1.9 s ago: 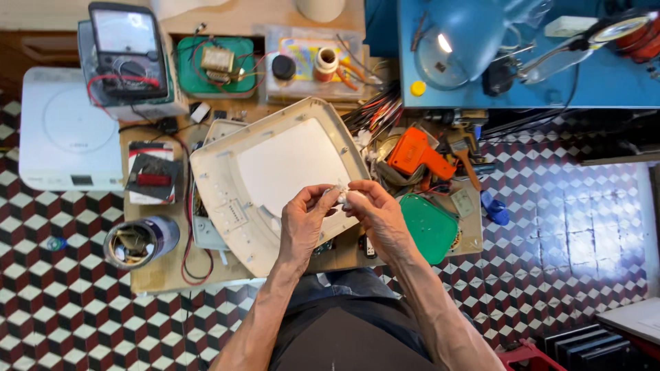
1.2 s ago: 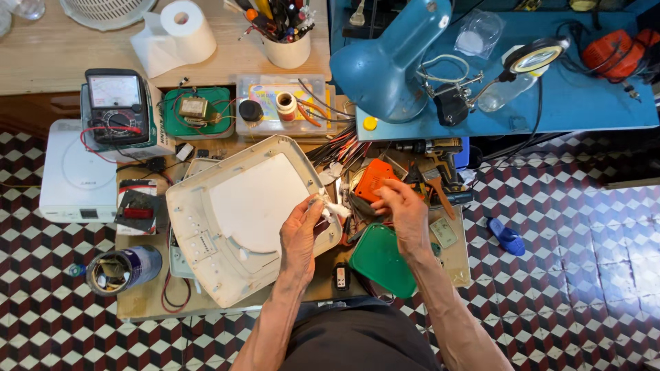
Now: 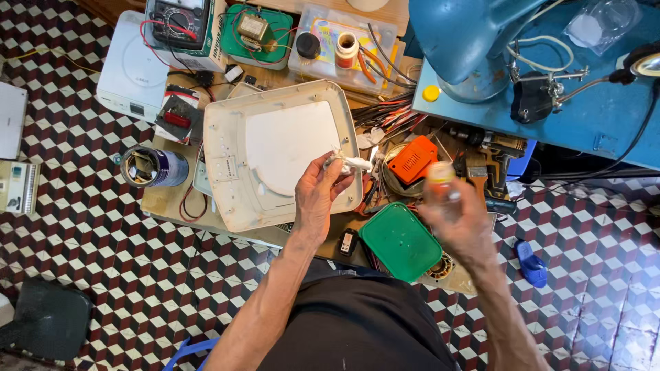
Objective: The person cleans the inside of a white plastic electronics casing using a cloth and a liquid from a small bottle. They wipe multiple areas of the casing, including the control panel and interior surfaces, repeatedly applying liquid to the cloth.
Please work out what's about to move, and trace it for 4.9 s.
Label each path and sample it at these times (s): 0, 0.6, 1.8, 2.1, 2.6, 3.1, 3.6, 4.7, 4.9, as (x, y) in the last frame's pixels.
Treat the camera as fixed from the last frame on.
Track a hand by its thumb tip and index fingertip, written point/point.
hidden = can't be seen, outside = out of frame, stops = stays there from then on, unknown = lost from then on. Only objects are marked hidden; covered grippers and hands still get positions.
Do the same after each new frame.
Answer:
white plastic casing: (282, 155) (282, 155) (282, 155) (282, 155) (282, 155) (282, 155) (282, 155) (307, 150) (310, 148)
small white cloth wad: (353, 163) (337, 183) (313, 158) (404, 146) (526, 143) (397, 172) (372, 183) (243, 206) (240, 209)
small clear bottle with yellow neck: (442, 191) (372, 197) (338, 179) (393, 173) (604, 174) (573, 112) (581, 105) hidden hidden
left hand: (335, 165)/(337, 156) (334, 177)/(337, 163) (311, 169)/(312, 150) (389, 170)/(400, 137) (512, 138)/(524, 140) (383, 171)/(395, 169) (359, 188)/(364, 183) (213, 214)/(239, 214) (219, 214)/(238, 213)
right hand: (424, 211)/(446, 182) (364, 219)/(372, 181) (336, 203)/(352, 159) (380, 191)/(410, 156) (582, 170)/(609, 170) (593, 100)/(624, 95) (526, 169)/(517, 168) (246, 208)/(247, 204) (243, 211)/(244, 210)

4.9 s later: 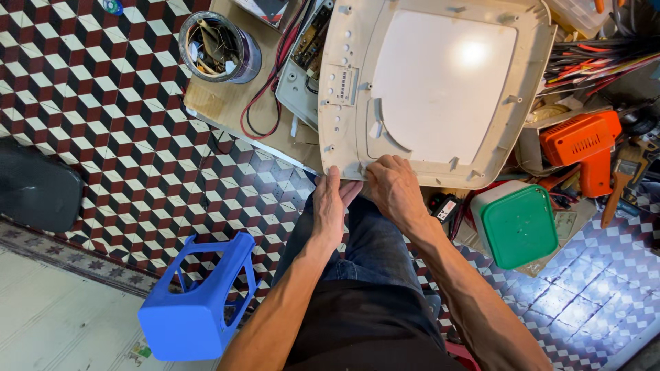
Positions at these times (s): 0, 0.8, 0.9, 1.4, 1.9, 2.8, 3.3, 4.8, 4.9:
small white cloth wad: (365, 170) (368, 173) (366, 172) (355, 166) (361, 170) (458, 174) (424, 171) hidden hidden
left hand: (331, 168)/(342, 164) (322, 162)/(331, 157) (327, 163)/(337, 157) (329, 164)/(341, 161) (334, 166)/(344, 161) (390, 150)/(389, 130) (406, 152)/(394, 123) stops
right hand: (370, 175)/(369, 172) (376, 189)/(372, 169) (357, 190)/(356, 170) (347, 192)/(353, 168) (363, 195)/(367, 180) (462, 183)/(466, 170) (423, 191)/(424, 175) (454, 191)/(450, 171) (446, 186)/(444, 167)

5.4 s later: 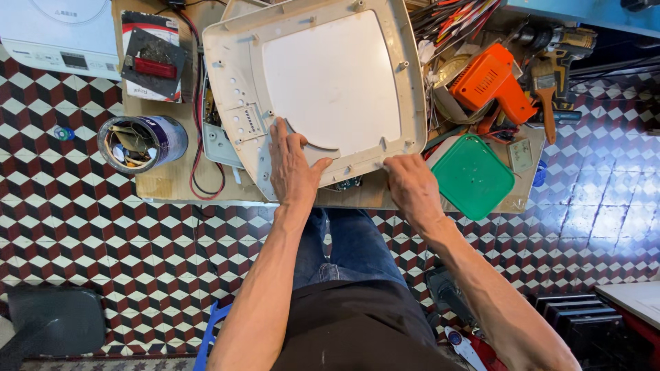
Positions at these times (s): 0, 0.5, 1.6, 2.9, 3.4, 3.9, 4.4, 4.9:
white plastic casing: (313, 91) (315, 90) (315, 88) (327, 86) (333, 87) (332, 92) (330, 89) (329, 87)
small white cloth wad: (382, 165) hidden (419, 133) hidden hidden (393, 174) (425, 113) (413, 110)
left hand: (331, 161)/(306, 143) (331, 161)/(306, 142) (328, 160)/(306, 142) (366, 146)/(294, 124) stops
right hand: (395, 174)/(389, 162) (400, 172)/(391, 157) (435, 149)/(423, 138) (418, 178)/(403, 168) (415, 176)/(399, 170) (413, 174)/(401, 172) (427, 122)/(425, 112) (416, 121)/(411, 125)

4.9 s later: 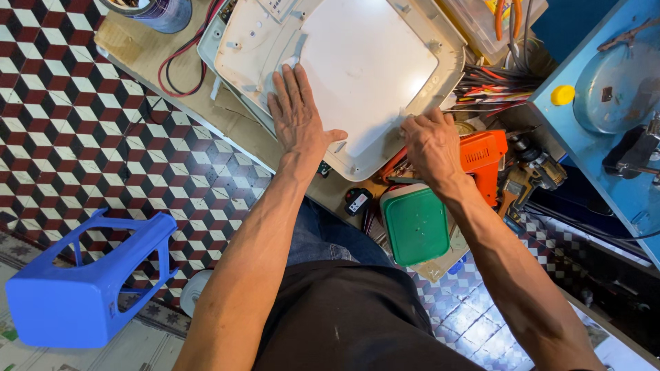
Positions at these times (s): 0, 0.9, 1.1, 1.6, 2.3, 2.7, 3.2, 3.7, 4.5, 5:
white plastic casing: (346, 60) (345, 70) (344, 69) (344, 70) (341, 64) (342, 61) (345, 59) (344, 68) (333, 74) (323, 71)
small white cloth wad: (403, 128) (395, 150) (396, 148) (397, 143) (398, 136) (410, 129) (406, 138) (416, 134) (399, 149) (381, 156)
left hand: (347, 139)/(295, 72) (344, 142)/(295, 74) (344, 141)/(295, 72) (346, 141)/(296, 71) (344, 142)/(298, 69) (344, 142)/(299, 68) (343, 143)/(300, 66) (287, 157)/(276, 144) (287, 127)/(291, 134) (270, 110)/(276, 117)
right hand: (400, 139)/(394, 140) (392, 156)/(390, 153) (384, 174)/(380, 168) (363, 194)/(357, 186) (402, 166)/(397, 155) (418, 148)/(408, 139) (420, 154)/(408, 135) (420, 151)/(416, 137) (406, 159)/(401, 149) (389, 163)/(384, 154)

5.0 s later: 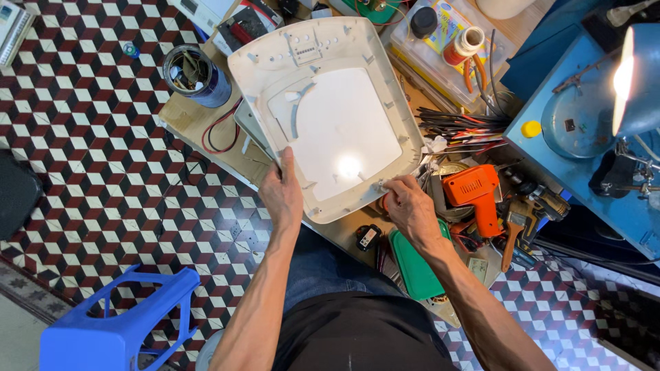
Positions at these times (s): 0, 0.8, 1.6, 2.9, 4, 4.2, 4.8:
white plastic casing: (326, 118) (306, 110) (375, 171) (441, 257) (562, 351) (573, 348) (577, 360)
small white cloth wad: (382, 187) (312, 217) (380, 238) (469, 293) (454, 281) (463, 271) (459, 268)
left hand: (287, 150)/(292, 159) (265, 135)/(258, 130) (317, 191)/(304, 174) (384, 282)/(373, 244) outside/(470, 370) (505, 370)/outside outside
right hand: (389, 192)/(385, 185) (323, 234)/(316, 219) (384, 257)/(382, 240) (470, 306)/(469, 294) (460, 284)/(455, 276) stops

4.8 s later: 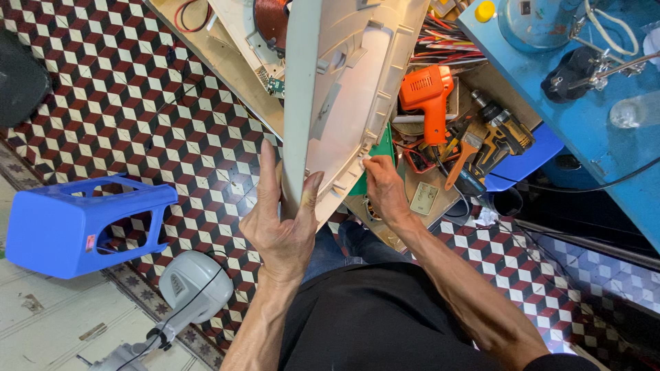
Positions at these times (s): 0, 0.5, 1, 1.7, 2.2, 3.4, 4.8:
white plastic casing: (345, 91) (330, 91) (335, 93) (320, 96) (311, 93) (336, 96) (363, 90)
small white cloth wad: (365, 157) (363, 170) (362, 174) (377, 157) (361, 161) (367, 141) (369, 141)
left hand: (317, 172)/(262, 143) (303, 165)/(243, 136) (303, 168)/(243, 140) (289, 128)/(239, 88) (279, 133)/(226, 97) (323, 79)/(277, 18) (339, 164)/(306, 132)
right hand: (366, 172)/(363, 164) (367, 177)/(365, 170) (363, 189)/(360, 175) (385, 165)/(382, 154) (369, 164)/(364, 157) (370, 149)/(367, 141) (371, 149)/(369, 139)

